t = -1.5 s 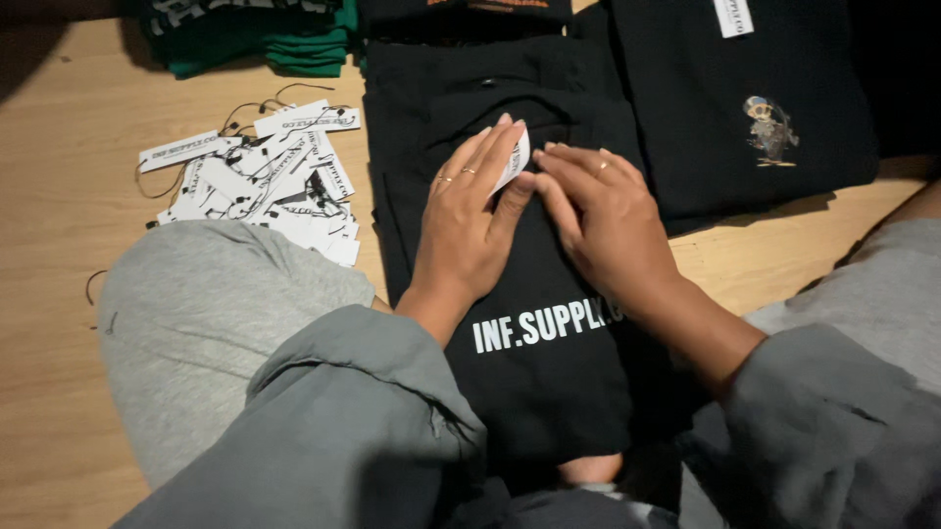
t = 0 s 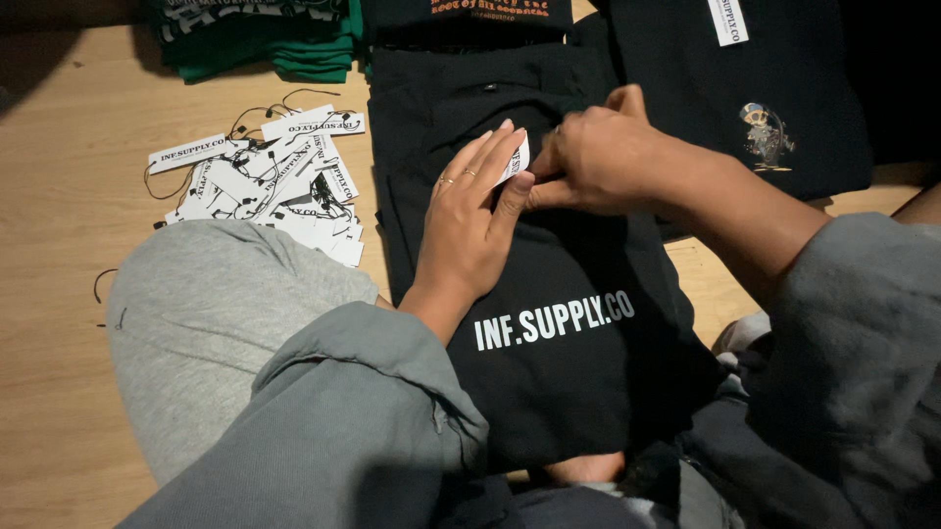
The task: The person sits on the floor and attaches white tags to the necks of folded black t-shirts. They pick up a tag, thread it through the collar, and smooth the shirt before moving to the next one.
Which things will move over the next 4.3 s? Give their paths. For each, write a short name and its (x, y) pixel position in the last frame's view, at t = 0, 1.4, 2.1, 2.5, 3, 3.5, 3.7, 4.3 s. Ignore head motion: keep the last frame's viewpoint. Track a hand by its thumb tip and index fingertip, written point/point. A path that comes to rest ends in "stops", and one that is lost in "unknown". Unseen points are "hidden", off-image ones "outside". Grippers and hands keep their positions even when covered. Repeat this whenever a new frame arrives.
white hang tag with string: (515, 160) (516, 161) (517, 171) (518, 171) (515, 171) (516, 170) (521, 174) (527, 183)
left hand: (525, 180)/(524, 134) (536, 181)/(521, 129) (547, 198)/(519, 130) (546, 199)/(519, 131) (544, 197)/(516, 128) (544, 197)/(517, 129) (542, 204)/(522, 130) (524, 183)/(519, 129)
right hand: (512, 206)/(538, 193) (530, 195)/(530, 174) (523, 194)/(531, 188) (527, 192)/(525, 186) (510, 190)/(515, 186) (515, 188)/(538, 173) (539, 167)/(541, 159) (557, 146)/(545, 121)

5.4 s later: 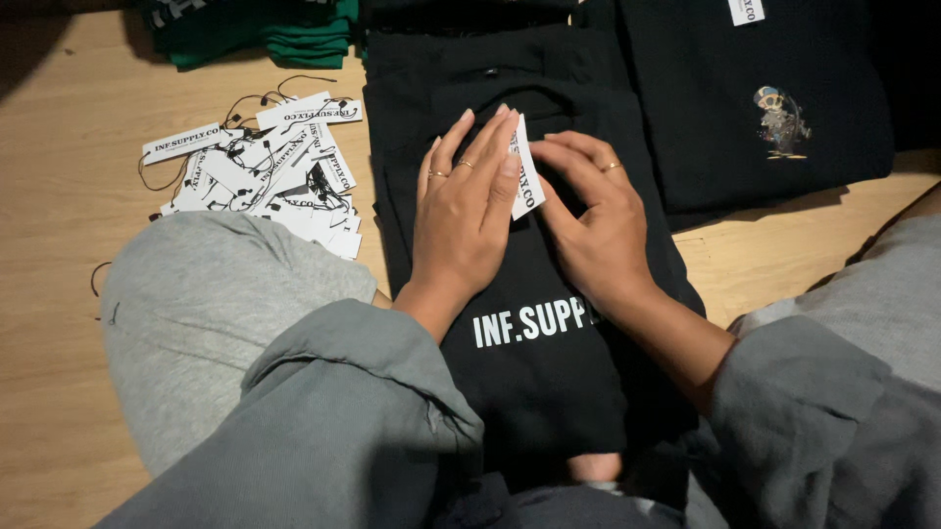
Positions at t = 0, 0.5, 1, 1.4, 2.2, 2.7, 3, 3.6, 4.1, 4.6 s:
black t-shirt with white INF.SUPPLY.CO print: (538, 272) (538, 272) (532, 276) (536, 276) (534, 271) (540, 272) (540, 273) (545, 274) (552, 275) (559, 276)
white hang tag with string: (525, 170) (527, 175) (519, 171) (519, 171) (519, 171) (523, 169) (525, 170) (529, 170) (522, 193) (551, 170)
left hand: (514, 165)/(514, 116) (524, 170)/(516, 117) (482, 160)/(445, 101) (481, 177)/(438, 124) (424, 192)/(367, 180) (415, 178)/(390, 180) (406, 167)/(381, 176) (405, 145)/(387, 143) (443, 152)/(392, 145) (477, 167)/(457, 177)
right hand: (532, 178)/(530, 151) (537, 180)/(524, 158) (562, 157)/(574, 106) (580, 185)/(595, 136) (613, 200)/(644, 198) (614, 189)/(638, 176) (622, 182)/(647, 165) (632, 163)/(646, 141) (664, 203)/(670, 162) (652, 194)/(652, 173)

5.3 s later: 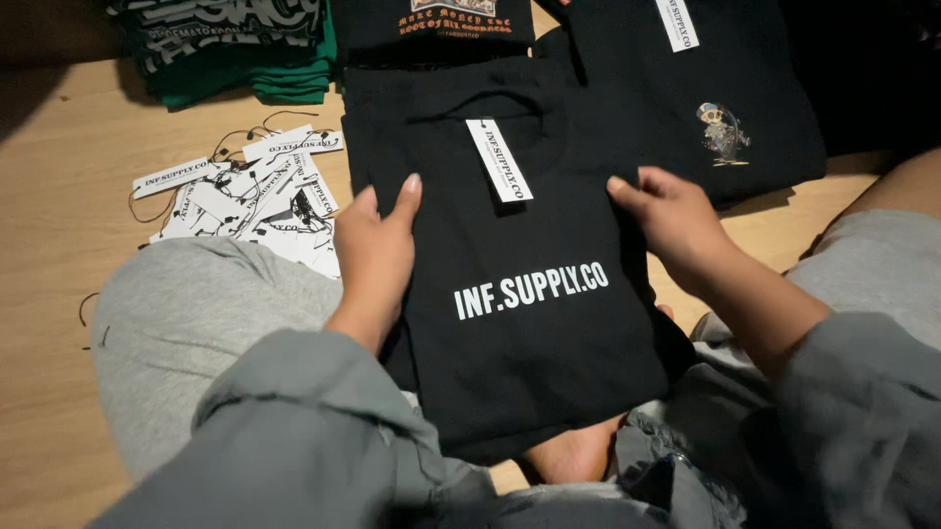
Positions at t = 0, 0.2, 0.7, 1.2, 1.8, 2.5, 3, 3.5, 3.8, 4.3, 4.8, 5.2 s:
black t-shirt with white INF.SUPPLY.CO print: (522, 257) (524, 256) (546, 195) (562, 138) (574, 136) (725, 78) stops
white hang tag with string: (498, 160) (501, 161) (506, 110) (515, 72) (697, 14) stops
plain black folded t-shirt: hidden hidden (499, 418) (499, 418) (499, 418) (510, 306) (508, 271) (498, 243) (500, 241) (537, 349) (530, 486) outside
stack of plain black folded t-shirts: (434, 82) (434, 82) (434, 82) (434, 82) (434, 82) (434, 82) (434, 82) (434, 82) (428, 59) (418, 200) (448, 324) (448, 324)
left hand: (404, 190)/(404, 204) (415, 190)/(415, 212) (428, 140)/(397, 145) (455, 124)/(421, 130) (481, 174)/(430, 143) (425, 219)/(380, 184) (388, 150)/(357, 154) (388, 167)/(355, 212) (403, 165)/(358, 210) (407, 226)/(385, 266) (350, 241)/(314, 245) (331, 281)/(316, 246)
right hand: (611, 188)/(613, 190) (616, 211)/(624, 233) (637, 123)/(647, 120) (645, 47)/(661, 32) (591, 172)/(601, 147) (564, 204)/(611, 191) (565, 174)/(602, 181) (551, 189)/(607, 217) (549, 182)/(611, 203) (604, 235)/(603, 305) (477, 341)/(473, 253) (429, 413)/(419, 309)

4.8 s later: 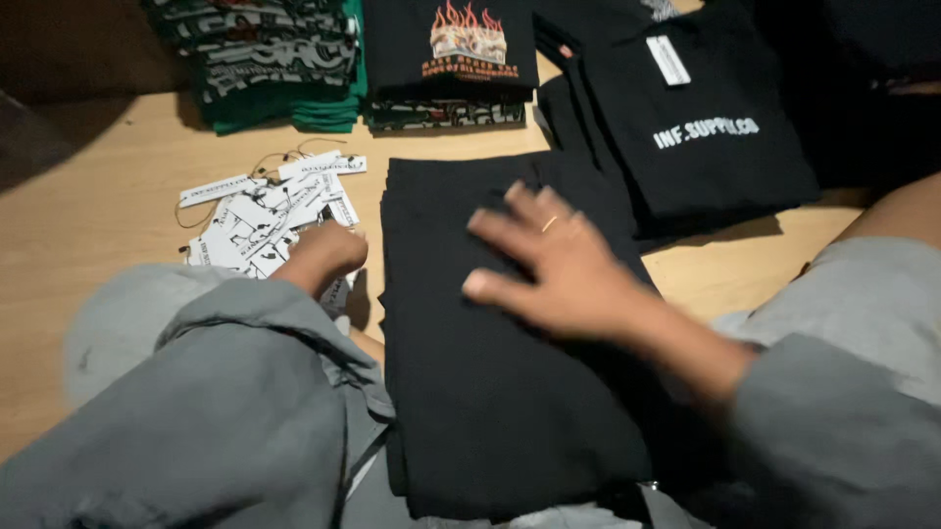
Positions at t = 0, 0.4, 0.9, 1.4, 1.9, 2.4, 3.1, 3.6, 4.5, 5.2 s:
white hang tag with string: hidden hidden hidden hidden hidden hidden hidden (368, 304) (321, 238) (512, 238)
left hand: (367, 231)/(335, 237) (347, 270)/(336, 240) (307, 293)/(325, 286) (342, 317)/(309, 312) (368, 296)/(366, 281) (369, 320)/(374, 309) (364, 316)/(368, 326) (343, 274)/(345, 269) (279, 218)/(267, 206) (486, 216)/(482, 207)
right hand: (474, 288)/(474, 220) (431, 337)/(427, 259) (417, 350)/(413, 266) (437, 332)/(425, 262) (496, 315)/(475, 268) (512, 320)/(490, 274) (514, 321)/(493, 273) (515, 321)/(493, 275) (512, 321)/(493, 277) (515, 253)/(491, 211)

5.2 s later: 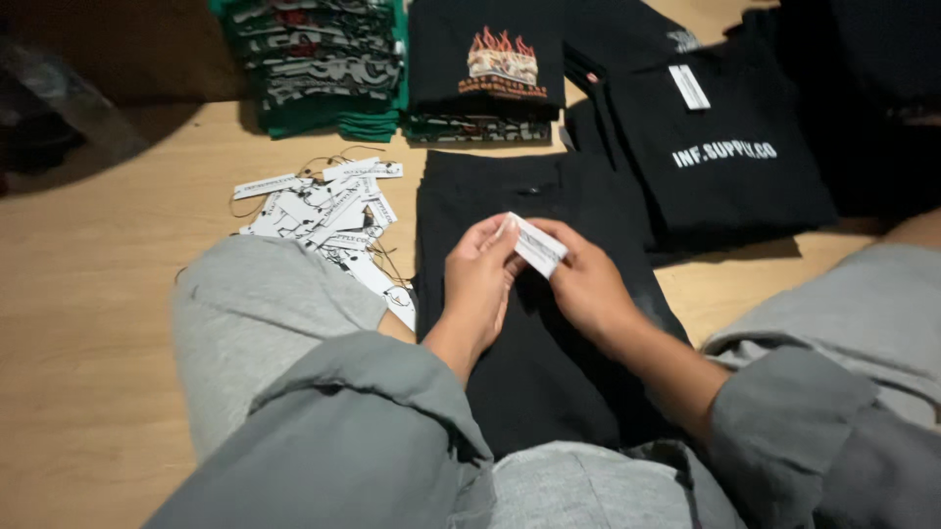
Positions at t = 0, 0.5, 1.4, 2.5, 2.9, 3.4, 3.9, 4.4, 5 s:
plain black folded t-shirt: (535, 323) (535, 323) (535, 323) (535, 323) (535, 323) (535, 323) (549, 308) stops
white hang tag with string: (537, 244) (522, 251) (410, 232) (503, 217) (503, 222) (488, 227) (494, 225) (486, 226) (485, 226)
left hand: (514, 222)/(510, 215) (511, 224)/(509, 220) (412, 217)/(402, 209) (535, 243)/(532, 236) (513, 237)/(508, 243) (453, 249)/(450, 257) (452, 242)/(454, 248) (444, 237)/(444, 247) (456, 248)/(445, 254)
right hand: (539, 256)/(519, 217) (519, 269)/(511, 223) (531, 252)/(530, 241) (554, 239)/(556, 235) (553, 243)/(555, 239) (612, 261)/(659, 256) (611, 264)/(668, 277) (612, 268)/(667, 271) (602, 277)/(658, 269)

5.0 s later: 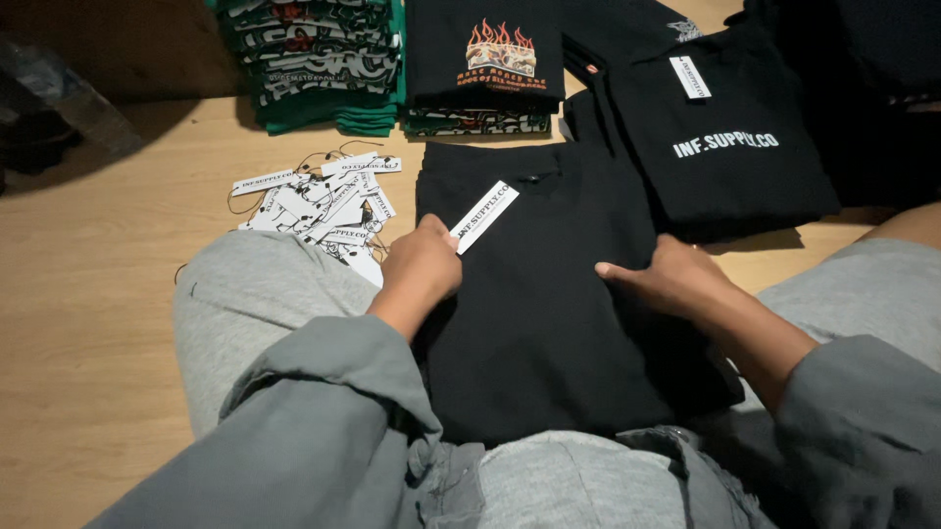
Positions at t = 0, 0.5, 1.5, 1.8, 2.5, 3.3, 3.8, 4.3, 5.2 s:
plain black folded t-shirt: (544, 294) (544, 295) (553, 315) (557, 320) (557, 280) (554, 345) (545, 334) stops
white hang tag with string: (482, 217) (480, 223) (479, 229) (478, 230) (471, 199) (483, 246) (473, 245) (480, 238) (440, 220)
left hand: (453, 240)/(442, 247) (446, 251)/(438, 256) (475, 278)/(470, 284) (465, 281)/(461, 295) (457, 227)/(452, 236) (486, 171)/(479, 184) (506, 226)/(500, 228) (436, 209)/(427, 212) (515, 214)/(509, 219)
right hand: (600, 267)/(657, 259) (594, 276)/(639, 267) (607, 295)/(665, 310) (614, 293)/(666, 300) (624, 246)/(624, 290) (561, 229)/(552, 200) (523, 234)/(523, 222) (537, 223)/(532, 216) (536, 223)/(537, 217)

